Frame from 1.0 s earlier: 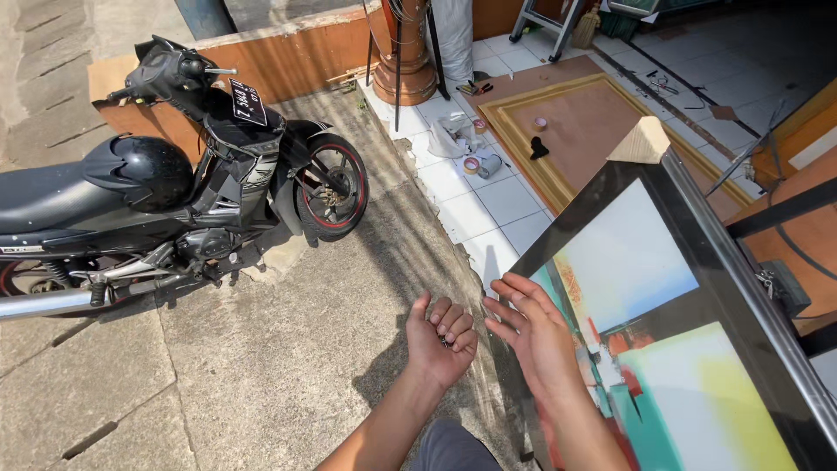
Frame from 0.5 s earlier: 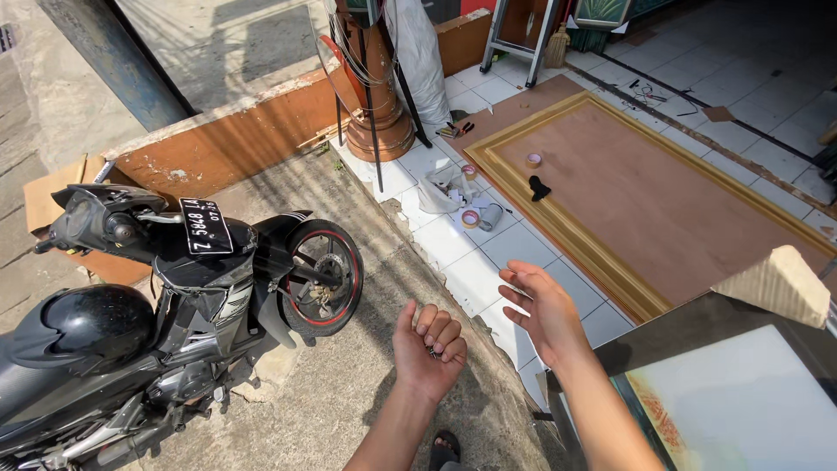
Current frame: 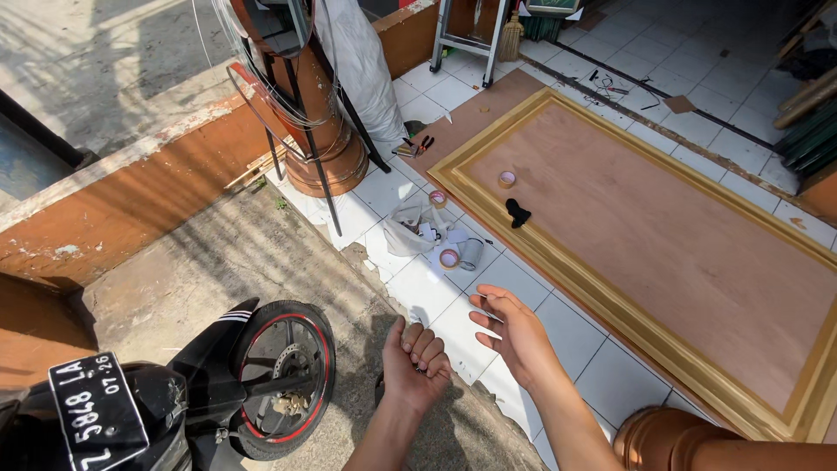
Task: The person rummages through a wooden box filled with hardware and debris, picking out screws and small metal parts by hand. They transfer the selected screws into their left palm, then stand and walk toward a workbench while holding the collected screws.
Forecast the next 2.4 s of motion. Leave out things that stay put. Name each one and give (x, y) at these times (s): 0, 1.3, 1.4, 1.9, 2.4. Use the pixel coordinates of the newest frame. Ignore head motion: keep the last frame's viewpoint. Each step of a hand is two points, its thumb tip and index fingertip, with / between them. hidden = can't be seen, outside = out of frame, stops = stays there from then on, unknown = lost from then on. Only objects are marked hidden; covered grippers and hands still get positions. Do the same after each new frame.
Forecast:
handful of small dark screws: (421, 369) outside outside outside outside
left hand: (406, 317)/(406, 350) outside outside outside outside
right hand: (491, 297)/(479, 290) outside outside outside outside

